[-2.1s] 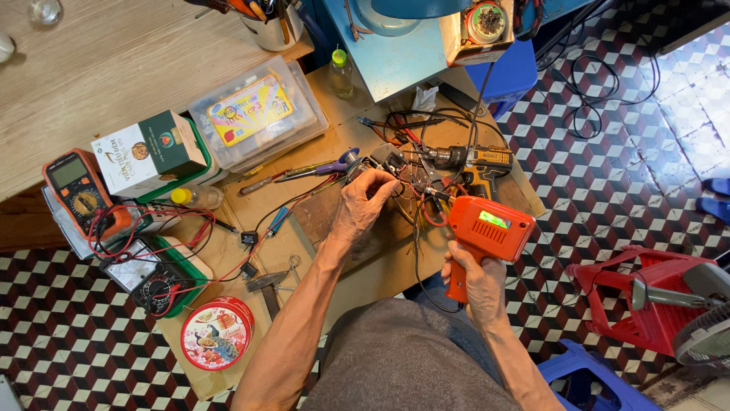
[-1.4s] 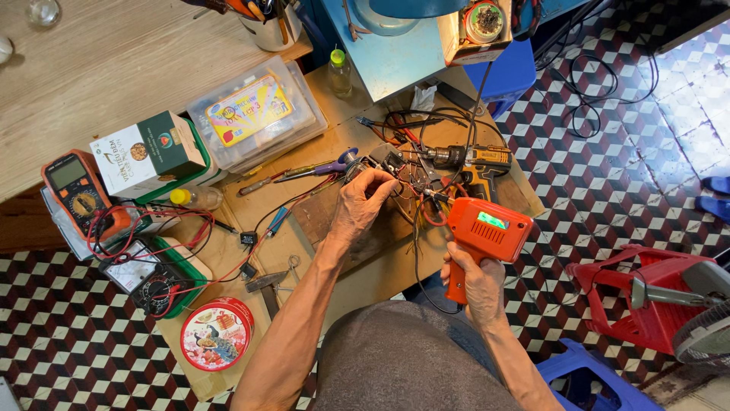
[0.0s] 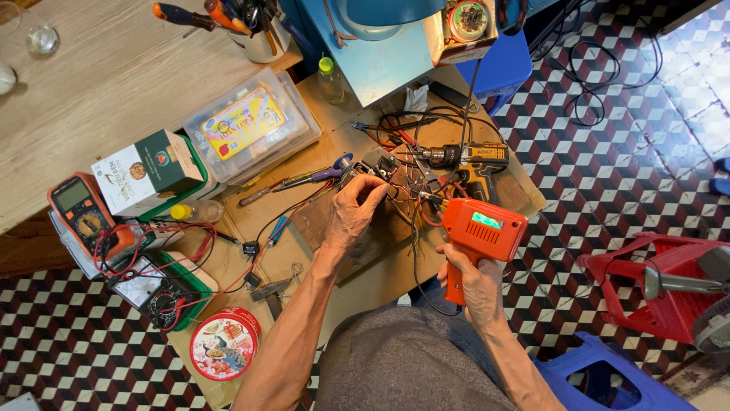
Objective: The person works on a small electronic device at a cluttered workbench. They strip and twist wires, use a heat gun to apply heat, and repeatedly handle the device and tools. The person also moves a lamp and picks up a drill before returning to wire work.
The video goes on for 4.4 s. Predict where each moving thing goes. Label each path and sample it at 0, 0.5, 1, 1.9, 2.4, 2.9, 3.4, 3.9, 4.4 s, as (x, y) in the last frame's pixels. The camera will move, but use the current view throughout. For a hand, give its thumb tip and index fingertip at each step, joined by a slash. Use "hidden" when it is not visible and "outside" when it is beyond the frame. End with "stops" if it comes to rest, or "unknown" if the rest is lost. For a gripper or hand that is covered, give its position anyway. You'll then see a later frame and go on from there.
orange soldering gun: (481, 233) (501, 216) (505, 212) (503, 228) (489, 216) (493, 219) (508, 224) (578, 165) (514, 182)
left hand: (383, 188)/(382, 187) (328, 187)/(328, 185) (320, 167)/(318, 161) (388, 188)/(387, 180) (388, 187)/(384, 182) (385, 195)/(381, 186) (382, 197)/(368, 170) (334, 240)/(315, 227) (331, 256)/(315, 244)
right hand: (448, 248)/(442, 245) (461, 243)/(453, 241) (468, 243)/(461, 239) (467, 248)/(460, 243) (452, 236)/(446, 225) (455, 240)/(448, 236) (494, 244)/(505, 231) (540, 173)/(522, 184) (490, 200)/(483, 208)

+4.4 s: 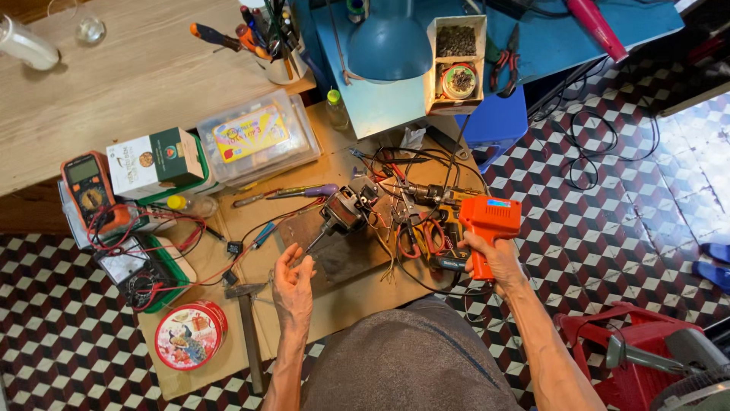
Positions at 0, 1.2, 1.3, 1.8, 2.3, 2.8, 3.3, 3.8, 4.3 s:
orange soldering gun: (489, 220) (588, 41) (583, 44) (556, 36) stops
left hand: (308, 258)/(297, 244) (431, 222)/(429, 210) (429, 222)/(426, 210) (393, 223)/(393, 219) (369, 202)/(369, 191) (375, 204)/(372, 198) (378, 208)/(376, 205) (379, 207)/(376, 204) (339, 215)/(340, 210)
right hand: (469, 235)/(464, 242) (570, 42)/(558, 51) (563, 42)/(555, 53) (556, 100)/(545, 114) (391, 202)/(389, 192) (390, 201)/(389, 189) (383, 209)/(380, 199) (397, 197)/(395, 193) (403, 201)/(400, 196)

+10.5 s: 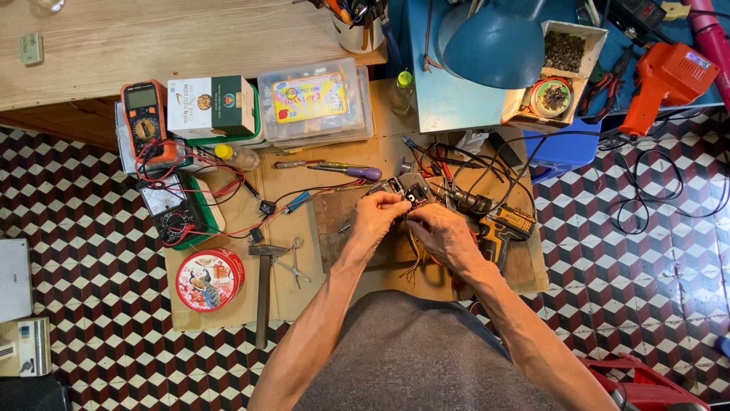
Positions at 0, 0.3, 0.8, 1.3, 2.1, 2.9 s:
left hand: (406, 204)/(403, 201) (407, 210)/(400, 208) (409, 213)/(403, 207) (401, 213)/(394, 210) (393, 205)/(391, 210) (388, 205)/(385, 211)
right hand: (410, 226)/(411, 215) (412, 224)/(412, 214) (414, 229)/(417, 213) (411, 235)/(403, 236) (397, 221)/(383, 228) (395, 223)/(384, 220)

